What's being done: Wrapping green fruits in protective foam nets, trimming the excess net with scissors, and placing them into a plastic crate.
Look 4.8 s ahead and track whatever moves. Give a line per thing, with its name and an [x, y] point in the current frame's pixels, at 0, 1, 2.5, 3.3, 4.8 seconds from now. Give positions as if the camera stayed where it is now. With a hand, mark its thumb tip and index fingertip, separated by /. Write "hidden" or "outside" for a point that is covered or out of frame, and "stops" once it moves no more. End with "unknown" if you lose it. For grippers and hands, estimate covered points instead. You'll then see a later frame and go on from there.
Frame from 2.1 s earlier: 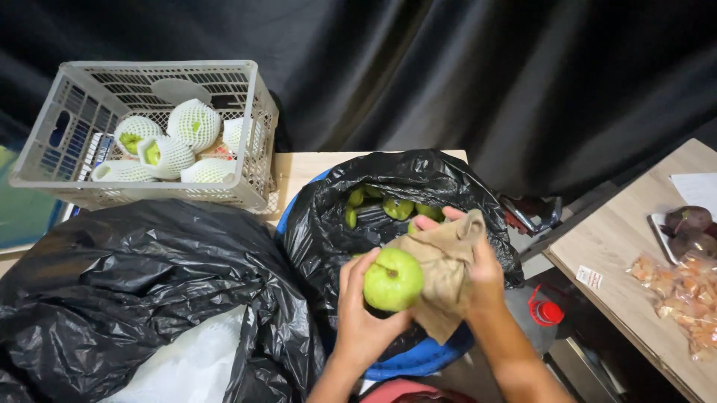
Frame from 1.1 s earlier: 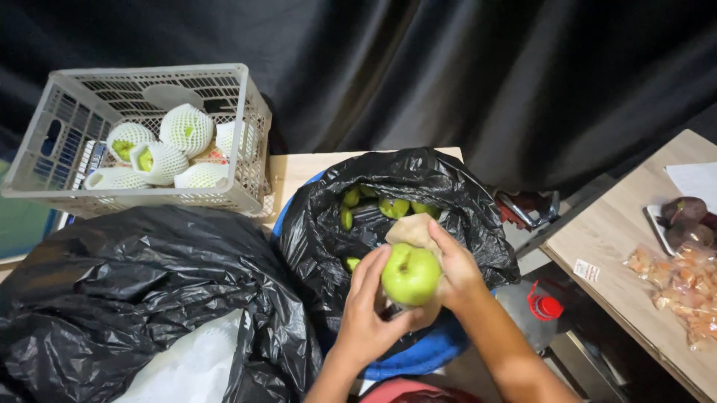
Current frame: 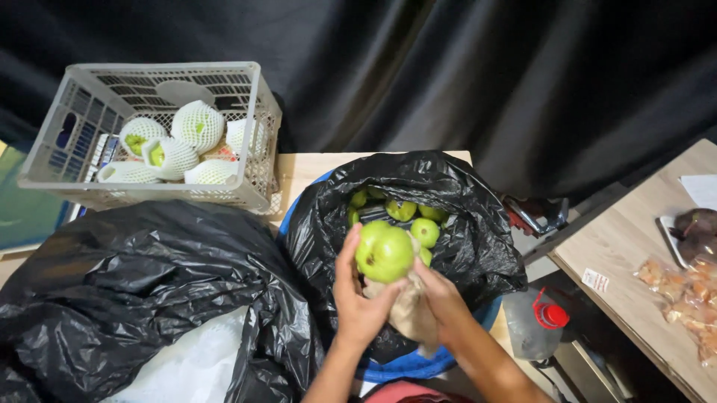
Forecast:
green guava: [384, 253] [384, 274] [387, 293] [404, 255] [437, 269]
beige cloth: [409, 309] [406, 337] [398, 335] stops
white foam net sleeve: hidden hidden [334, 332] [379, 375] [354, 312]
left hand: [403, 281]/[357, 236] [383, 319]/[360, 278] [310, 298]/[294, 300] [393, 326]/[390, 320] [371, 262]/[368, 260]
right hand: [415, 262]/[403, 264] [388, 307]/[402, 243] [422, 290]/[360, 280] [432, 266]/[396, 239] [454, 267]/[425, 232]

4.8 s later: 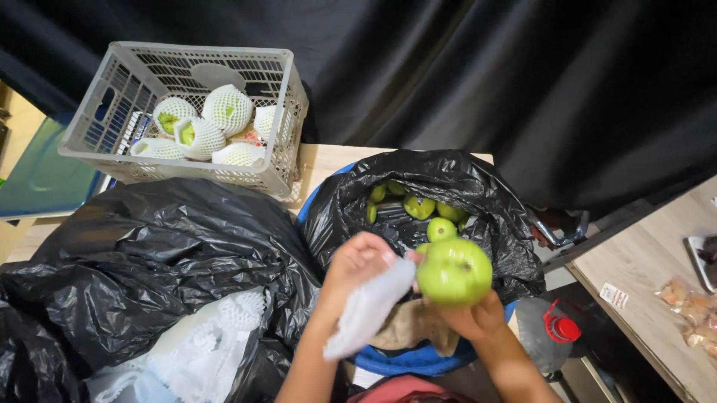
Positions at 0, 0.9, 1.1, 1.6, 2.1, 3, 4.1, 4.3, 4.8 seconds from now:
green guava: [454, 272] [435, 296] [435, 276] [448, 260] [442, 267] [434, 271] [402, 253] [402, 250] [436, 257]
white foam net sleeve: [369, 307] [379, 282] [376, 271] [392, 245] [416, 229] [408, 238] [412, 241] [409, 242] [436, 248]
left hand: [389, 259]/[386, 257] [399, 240]/[393, 234] [393, 239]/[391, 236] [332, 239]/[336, 224] [410, 254]/[418, 236] [405, 258]/[409, 250] [412, 267]/[389, 229] [404, 274]/[386, 230] [434, 277]/[411, 234]
right hand: [472, 272]/[444, 235] [450, 338]/[426, 266] [442, 308]/[436, 246] [445, 298]/[466, 238] [427, 304]/[461, 235] [412, 308]/[443, 235] [442, 277]/[432, 265] [435, 283]/[432, 264] [434, 289]/[456, 237]

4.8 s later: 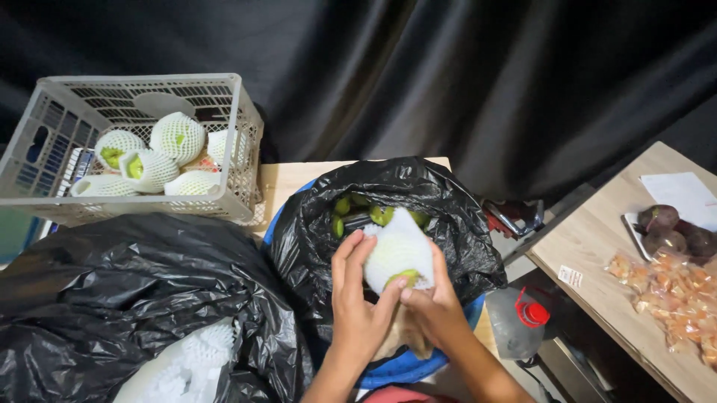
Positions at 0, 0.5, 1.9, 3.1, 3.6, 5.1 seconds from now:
green guava: [400, 260] [417, 251] [426, 245] [428, 278] [414, 290] [335, 266]
white foam net sleeve: [399, 251] [417, 250] [429, 255] [436, 284] [421, 289] [338, 261]
left hand: [399, 279]/[372, 241] [400, 288]/[407, 275] [410, 299]/[414, 294] [435, 325]/[380, 252] [446, 336]/[389, 259] [295, 262]/[324, 240]
right hand: [402, 291]/[419, 238] [409, 281]/[442, 242] [420, 289]/[450, 250] [423, 292]/[433, 273] [418, 312]/[420, 294] [444, 301]/[437, 305]

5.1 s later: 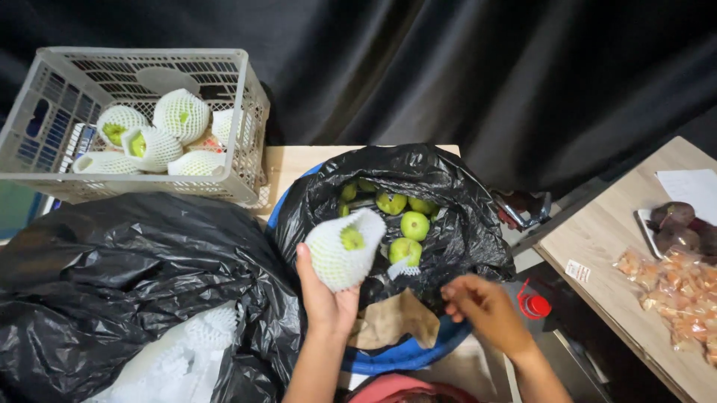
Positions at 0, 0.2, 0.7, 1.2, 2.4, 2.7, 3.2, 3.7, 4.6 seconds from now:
green guava: [341, 253] [331, 249] [329, 254] [336, 254] [327, 257] [319, 257] [324, 258] [326, 255] [339, 249]
beige cloth: [392, 320] [392, 320] [375, 308] [372, 309] [364, 319] [375, 312] [382, 329] stops
white foam net sleeve: [344, 249] [334, 245] [332, 248] [338, 250] [331, 253] [324, 252] [329, 254] [333, 252] [346, 247]
black-handled scissors: hidden hidden hidden hidden hidden hidden [438, 247] [442, 261] [416, 299]
left hand: [300, 248]/[329, 226] [290, 247]/[336, 227] [291, 253]/[334, 231] [297, 253]/[336, 232] [297, 255]/[321, 234] [289, 257]/[313, 235] [296, 257]/[320, 235] [315, 255]/[306, 232] [319, 246]/[317, 232]
right hand: [450, 292]/[443, 296] [447, 321]/[438, 312] [406, 292]/[398, 268] [382, 308]/[379, 265] [358, 282]/[368, 267] [388, 289]/[387, 277] [426, 286]/[445, 252] [423, 319]/[425, 271] [432, 373]/[405, 302]

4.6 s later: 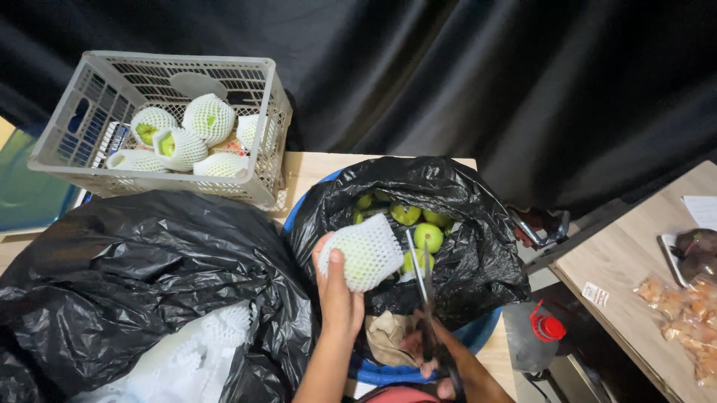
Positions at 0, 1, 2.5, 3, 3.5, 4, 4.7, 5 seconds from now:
green guava: [354, 256] [354, 254] [369, 262] [379, 270] [391, 284] [371, 266] [355, 258] [347, 258]
white foam net sleeve: [361, 254] [360, 254] [374, 261] [386, 269] [397, 282] [379, 267] [362, 257] [355, 257]
black-handled scissors: [428, 310] [414, 313] [421, 309] [427, 303] [437, 300] [437, 302] [412, 320] [413, 318]
left hand: [335, 252]/[332, 237] [366, 263]/[339, 228] [379, 275]/[356, 235] [390, 290]/[371, 243] [402, 309]/[389, 254] [376, 276]/[361, 238] [366, 274]/[338, 232] [351, 272]/[330, 230]
right hand: [442, 387]/[416, 313] [424, 370]/[403, 329] [423, 344]/[406, 328] [433, 335]/[412, 336] [445, 327]/[421, 341] [447, 341]/[418, 321] [411, 353]/[403, 328] [411, 358]/[407, 336]

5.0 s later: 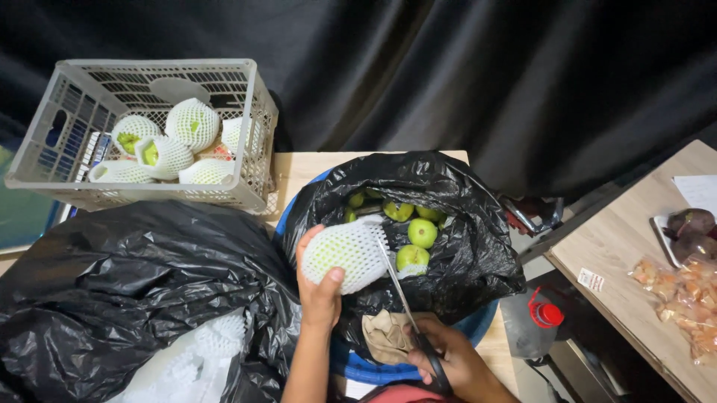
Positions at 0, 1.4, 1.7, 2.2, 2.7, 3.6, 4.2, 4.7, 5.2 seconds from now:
green guava: [337, 257] [339, 260] [348, 264] [344, 264] [351, 268] [353, 274] [352, 277] [353, 280] [343, 276]
white foam net sleeve: [345, 256] [348, 257] [356, 262] [354, 262] [358, 266] [360, 274] [358, 277] [359, 281] [349, 276]
black-handled scissors: [408, 313] [409, 314] [410, 312] [411, 308] [414, 307] [412, 299] [413, 298] [409, 293] [424, 286]
left hand: [342, 272]/[320, 230] [336, 263]/[328, 232] [349, 273]/[338, 234] [337, 265]/[337, 233] [344, 268]/[345, 237] [344, 269]/[353, 243] [343, 270]/[352, 245] [346, 274]/[355, 251] [328, 267]/[346, 250]
right hand: [408, 354]/[403, 332] [411, 363]/[401, 322] [404, 357]/[398, 314] [412, 353]/[404, 330] [407, 345]/[405, 331] [411, 338]/[403, 321] [410, 329]/[411, 328] [410, 329]/[401, 314] [417, 318]/[416, 308]

